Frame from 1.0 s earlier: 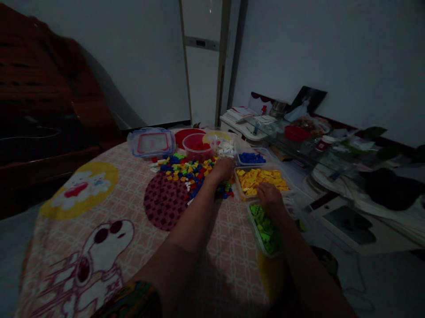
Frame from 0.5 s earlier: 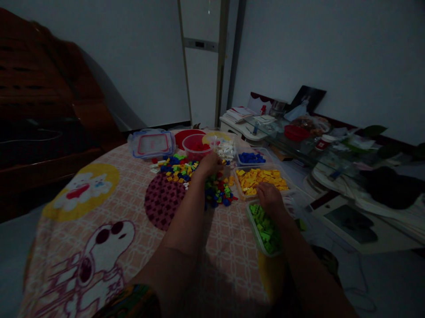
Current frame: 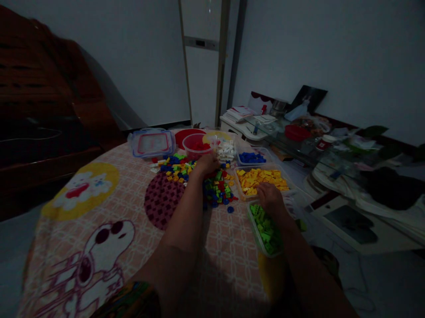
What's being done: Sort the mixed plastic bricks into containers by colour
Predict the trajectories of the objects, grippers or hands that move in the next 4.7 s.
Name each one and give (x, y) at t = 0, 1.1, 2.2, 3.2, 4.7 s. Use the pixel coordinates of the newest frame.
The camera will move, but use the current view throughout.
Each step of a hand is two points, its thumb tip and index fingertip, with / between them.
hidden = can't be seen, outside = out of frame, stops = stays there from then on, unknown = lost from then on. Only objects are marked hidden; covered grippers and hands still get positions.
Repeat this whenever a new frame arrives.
left hand: (216, 163)/(216, 164) (231, 168)/(230, 166) (227, 170)/(230, 168) (225, 169)/(228, 164) (226, 181)/(230, 175)

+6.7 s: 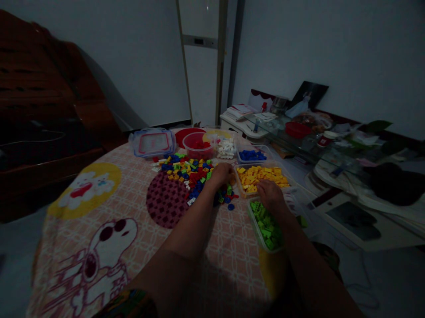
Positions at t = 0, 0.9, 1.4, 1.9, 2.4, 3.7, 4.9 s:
left hand: (231, 176)/(231, 174) (227, 167)/(229, 167) (231, 184)/(232, 183) (235, 170)/(238, 168) (217, 167)/(219, 166) (208, 168)/(209, 170) (212, 168)/(213, 169)

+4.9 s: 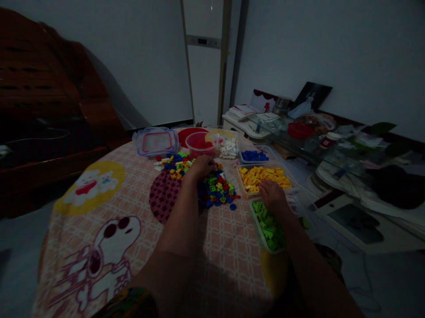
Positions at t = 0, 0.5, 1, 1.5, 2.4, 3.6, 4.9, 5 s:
left hand: (215, 168)/(215, 169) (216, 166)/(220, 165) (222, 168)/(224, 165) (237, 165)/(242, 160) (218, 170)/(222, 166) (216, 168)/(218, 165) (220, 177)/(221, 176) (222, 173)/(223, 171)

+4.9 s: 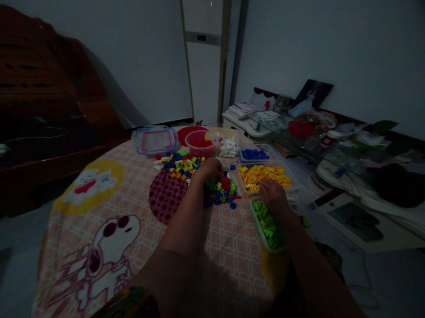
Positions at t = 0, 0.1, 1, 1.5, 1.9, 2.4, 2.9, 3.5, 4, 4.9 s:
left hand: (220, 176)/(221, 174) (222, 171)/(223, 170) (228, 183)/(233, 182) (229, 177)/(233, 177) (224, 172)/(227, 170) (231, 188)/(237, 187) (233, 174)/(236, 174) (221, 173)/(224, 171) (219, 179)/(221, 178) (217, 187)/(222, 182)

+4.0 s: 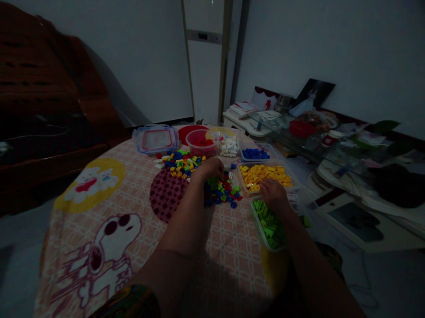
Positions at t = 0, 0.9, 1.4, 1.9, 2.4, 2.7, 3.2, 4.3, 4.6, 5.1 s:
clear container of green bricks: (274, 223) (274, 223) (274, 223) (274, 223) (274, 223) (274, 223) (274, 223) (280, 217) (269, 213) (262, 213)
left hand: (220, 178)/(222, 177) (218, 186)/(222, 182) (218, 181)/(221, 180) (220, 186)/(220, 182) (222, 185)/(225, 181) (225, 170)/(225, 169) (243, 164)/(246, 154) (216, 174)/(219, 169) (215, 175)/(220, 170) (221, 179)/(226, 177)
right hand: (261, 185)/(258, 189) (260, 185)/(257, 188) (261, 185)/(258, 188) (261, 185)/(257, 188) (261, 185)/(258, 188) (261, 185)/(257, 189) (261, 185)/(257, 189) (253, 210)/(250, 212) (239, 203)/(237, 206) (267, 191)/(262, 186)

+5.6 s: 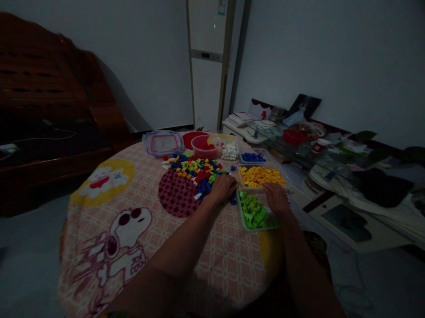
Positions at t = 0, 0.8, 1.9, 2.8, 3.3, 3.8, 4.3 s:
left hand: (235, 187)/(235, 186) (233, 180)/(238, 175) (235, 183)/(239, 180) (213, 185)/(216, 184) (221, 181)/(224, 182) (238, 190)/(242, 188) (237, 189)/(241, 190)
right hand: (266, 190)/(259, 186) (266, 189)/(260, 187) (264, 190)/(260, 186) (265, 190)/(260, 186) (264, 190)/(260, 186) (265, 189)/(260, 185) (245, 205)/(242, 206)

